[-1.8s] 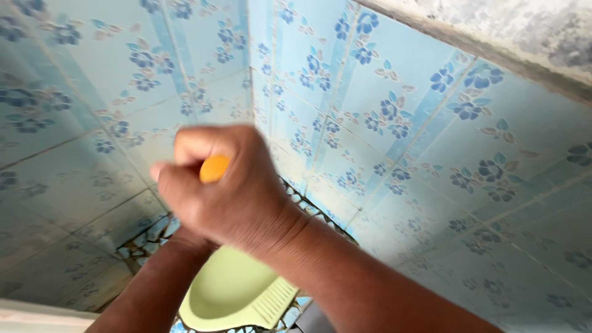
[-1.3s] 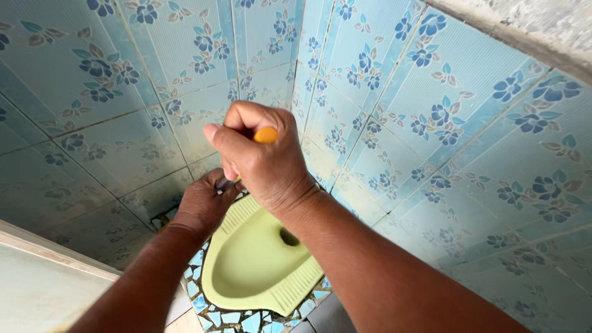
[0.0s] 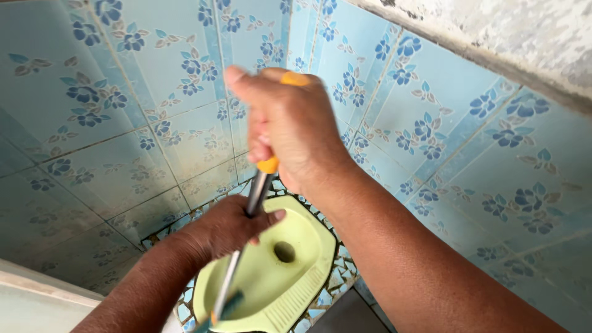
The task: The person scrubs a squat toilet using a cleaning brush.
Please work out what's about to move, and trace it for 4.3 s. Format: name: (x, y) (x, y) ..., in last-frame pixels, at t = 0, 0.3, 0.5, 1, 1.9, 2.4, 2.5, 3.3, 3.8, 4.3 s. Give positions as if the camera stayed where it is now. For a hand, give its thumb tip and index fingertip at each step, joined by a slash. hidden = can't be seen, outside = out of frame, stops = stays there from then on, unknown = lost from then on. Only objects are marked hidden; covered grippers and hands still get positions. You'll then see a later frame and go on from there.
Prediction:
long-handled scrub brush with orange grip: (259, 190) (224, 173) (211, 191) (250, 191) (268, 187) (249, 194) (257, 199) (390, 192) (354, 171) (267, 206)
left hand: (284, 211)/(260, 232) (244, 188)/(228, 195) (234, 195)/(231, 190) (273, 208)/(259, 225) (282, 206)/(266, 222) (260, 195)/(254, 191) (265, 199)/(261, 194) (387, 194)/(372, 204) (347, 191)/(330, 196) (283, 230)/(271, 241)
right hand: (227, 73)/(265, 112) (211, 84)/(244, 135) (185, 132)/(221, 165) (227, 73)/(263, 126) (250, 81)/(281, 122) (245, 144)/(271, 175) (254, 156)/(280, 186) (425, 116)/(449, 152) (404, 69)/(425, 115) (240, 94)/(273, 133)

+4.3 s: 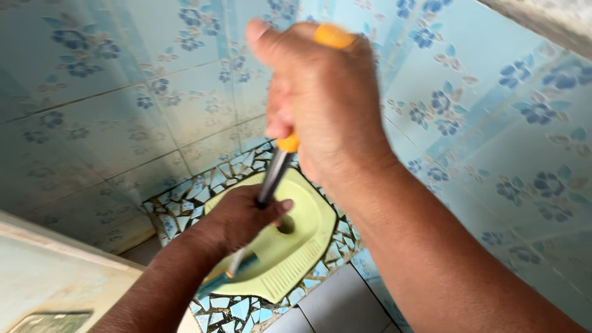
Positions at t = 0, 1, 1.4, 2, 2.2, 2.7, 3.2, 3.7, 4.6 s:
long-handled scrub brush with orange grip: (275, 174) (236, 142) (213, 137) (228, 174) (220, 125) (220, 158) (299, 193) (233, 198) (213, 170)
left hand: (291, 201)/(276, 212) (261, 176)/(240, 196) (239, 145)/(229, 138) (263, 199)/(235, 217) (250, 149)/(228, 165) (247, 162)/(233, 168) (312, 216)/(289, 233) (254, 188)/(242, 192) (230, 173)/(222, 174)
right hand: (250, 28)/(288, 83) (193, 7)/(267, 49) (160, 51)/(210, 92) (158, 34)/(214, 101) outside/(227, 52) (196, 86)/(233, 123) (292, 73)/(343, 116) (208, 137)/(260, 184) (198, 112)/(242, 154)

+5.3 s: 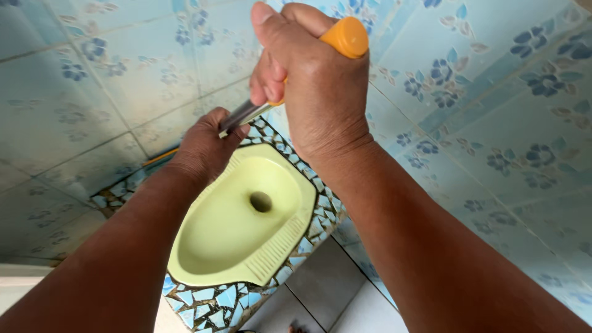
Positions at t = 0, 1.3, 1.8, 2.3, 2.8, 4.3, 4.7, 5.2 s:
long-handled scrub brush with orange grip: (242, 115) (196, 182) (161, 146) (168, 147) (173, 119) (174, 122) (171, 119) (167, 107)
left hand: (249, 129)/(230, 136) (231, 204)/(210, 221) (193, 153)/(185, 162) (204, 151)/(194, 168) (206, 138)/(191, 155) (207, 139)/(194, 157) (207, 136)/(193, 155) (203, 130)/(188, 150)
right hand: (262, 11)/(288, 72) outside/(171, 98) outside/(134, 86) (80, 7)/(150, 90) outside/(161, 26) outside/(168, 39) outside/(160, 31) outside/(152, 7)

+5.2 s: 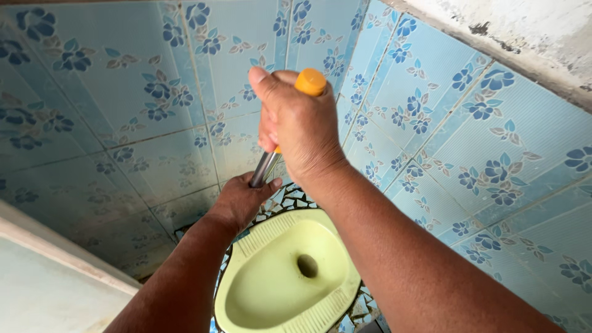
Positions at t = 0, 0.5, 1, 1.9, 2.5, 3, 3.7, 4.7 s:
right hand: (257, 70)/(279, 116) (255, 59)/(282, 105) (254, 64)/(279, 110) (262, 68)/(288, 113) (258, 65)/(282, 109) (261, 67)/(287, 110) (267, 71)/(291, 115) (263, 66)/(284, 112)

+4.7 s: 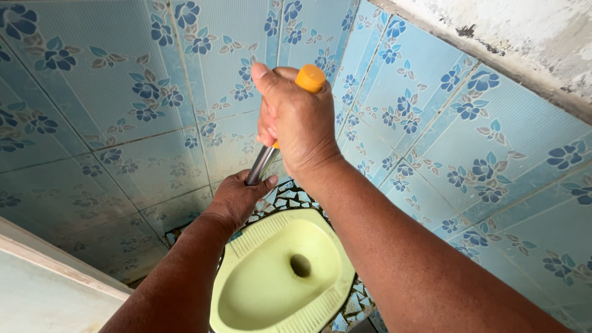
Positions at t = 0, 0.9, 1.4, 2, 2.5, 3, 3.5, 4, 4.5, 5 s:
long-handled scrub brush with orange grip: (262, 164) (264, 164) (267, 178) (298, 193) (258, 215) (269, 178) (282, 230) (298, 185) (283, 222) (246, 194)
left hand: (277, 180)/(265, 192) (280, 180)/(266, 193) (281, 191)/(269, 197) (308, 209)/(289, 224) (279, 223)/(268, 234) (277, 193)/(259, 202) (293, 251)/(274, 269) (309, 187)/(300, 181) (300, 233)/(289, 244) (257, 208)/(242, 211)
right hand: (258, 64)/(279, 111) (266, 66)/(286, 110) (275, 87)/(291, 132) (326, 73)/(341, 143) (249, 128)/(276, 179) (280, 87)/(307, 138) (286, 143)/(316, 180) (310, 128)/(330, 165) (279, 150)/(312, 192) (254, 122)/(275, 166)

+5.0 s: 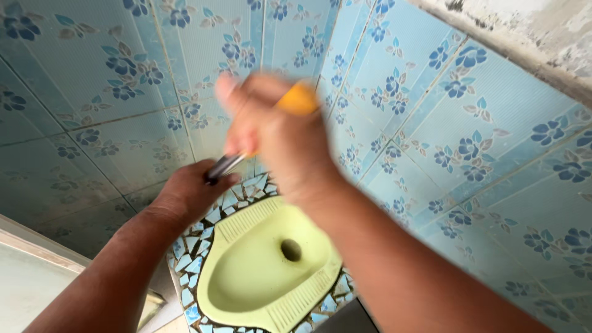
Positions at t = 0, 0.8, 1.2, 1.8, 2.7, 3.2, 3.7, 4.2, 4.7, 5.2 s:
long-handled scrub brush with orange grip: (225, 166) (299, 180) (248, 163) (266, 208) (395, 221) (273, 167) (256, 197) (242, 155) (219, 169) (269, 208)
left hand: (238, 183)/(224, 187) (307, 232)/(273, 249) (256, 180)/(237, 170) (278, 242)/(248, 261) (399, 224)/(386, 231) (277, 179)/(263, 184) (263, 215)/(253, 224) (256, 177)/(239, 188) (243, 175)/(225, 182) (297, 235)/(274, 257)
right hand: (224, 81)/(250, 131) (293, 31)/(333, 88) (258, 98)/(281, 138) (256, 121)/(303, 156) (407, 134)/(448, 175) (300, 91)/(321, 137) (258, 128)/(289, 163) (223, 54)/(264, 112) (187, 102)/(220, 143) (219, 102)/(273, 142)

